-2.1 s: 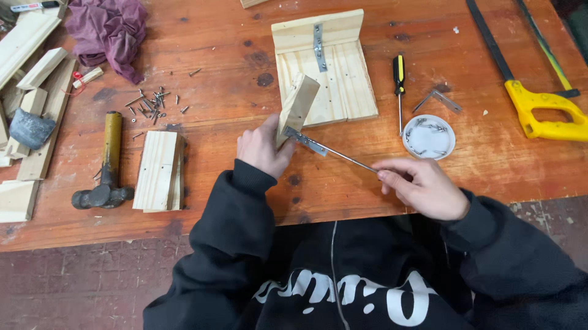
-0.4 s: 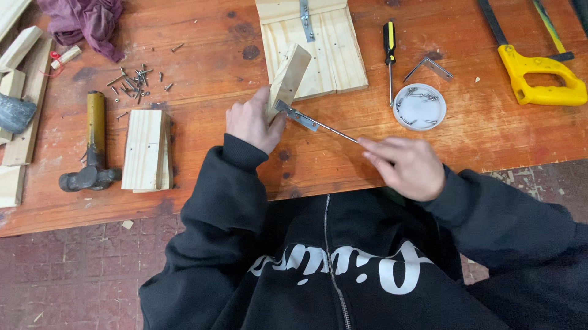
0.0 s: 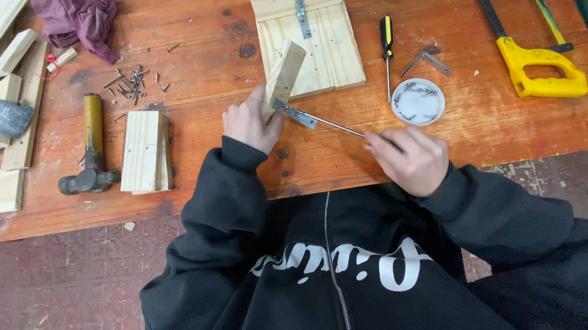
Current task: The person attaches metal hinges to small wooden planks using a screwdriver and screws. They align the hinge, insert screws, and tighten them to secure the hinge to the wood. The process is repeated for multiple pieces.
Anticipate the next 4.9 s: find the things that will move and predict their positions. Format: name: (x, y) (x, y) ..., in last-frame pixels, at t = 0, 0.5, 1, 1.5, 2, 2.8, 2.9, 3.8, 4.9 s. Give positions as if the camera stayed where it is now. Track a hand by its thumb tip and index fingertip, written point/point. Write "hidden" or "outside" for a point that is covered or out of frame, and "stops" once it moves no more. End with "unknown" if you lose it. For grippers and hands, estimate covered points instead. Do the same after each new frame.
small wooden plank with metal hinge: (283, 80) (288, 82) (286, 80) (286, 80) (271, 89) (318, 108) (323, 107) (352, 119) (345, 112)
long screwdriver with black and green handle: (349, 130) (351, 138) (349, 137) (350, 137) (368, 133) (391, 97) (392, 101) (385, 91) (385, 91)
left hand: (278, 114)/(272, 93) (280, 116)/(275, 94) (280, 115)/(274, 92) (280, 115)/(273, 94) (275, 109)/(266, 93) (320, 122)/(310, 110) (323, 122)/(314, 110) (356, 125)/(354, 114) (338, 132)/(339, 104)
right hand: (371, 147)/(368, 137) (370, 149)/(365, 133) (367, 147)/(357, 138) (369, 144)/(361, 137) (387, 152)/(381, 142) (387, 117)/(395, 113) (393, 112)/(400, 109) (403, 100)/(406, 99) (344, 124)/(337, 125)

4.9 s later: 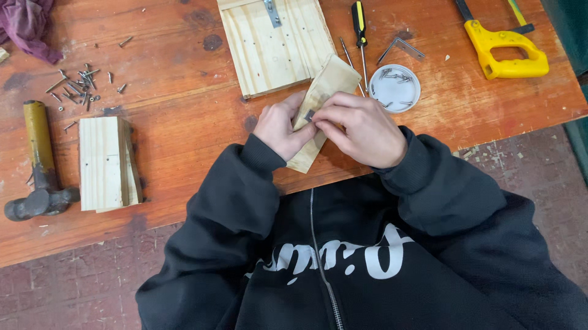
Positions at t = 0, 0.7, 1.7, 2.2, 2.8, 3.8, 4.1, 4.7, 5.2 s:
small wooden plank with metal hinge: (322, 105) (321, 109) (279, 84) (267, 83) (270, 83) stops
long screwdriver with black and green handle: (355, 75) (355, 75) (357, 116) (337, 133) (341, 133) (341, 139) stops
small metal screw: (311, 117) (310, 116) (272, 109) (261, 107) (265, 107) stops
left hand: (316, 127)/(315, 98) (316, 124)/(313, 97) (271, 113)/(261, 79) (264, 111)/(251, 79) (263, 113)/(253, 80) (263, 115)/(256, 82) stops
right hand: (322, 119)/(316, 121) (331, 116)/(331, 112) (373, 132)/(366, 115) (362, 145)/(357, 142) (364, 145)/(359, 140) (365, 150)/(356, 143) (362, 152)/(357, 135) (362, 153)/(359, 140) (365, 148)/(358, 143)

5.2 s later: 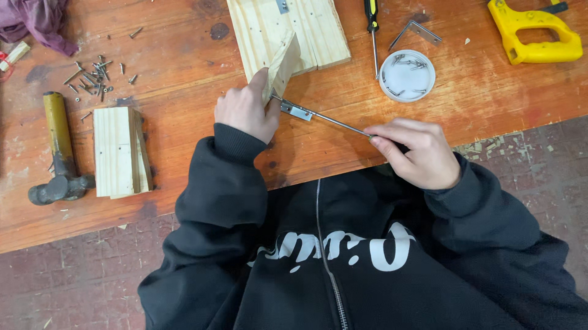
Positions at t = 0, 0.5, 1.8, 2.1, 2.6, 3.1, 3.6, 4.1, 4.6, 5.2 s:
left hand: (273, 103)/(264, 74) (273, 104)/(264, 73) (273, 102)/(262, 81) (275, 104)/(264, 83) (272, 102)/(261, 85) (272, 103)/(263, 91) stops
right hand: (374, 139)/(366, 133) (373, 137)/(367, 131) (370, 136)/(375, 123) (374, 132)/(375, 112) (366, 136)/(367, 121) (369, 133)/(371, 123) (370, 135)/(368, 125) stops

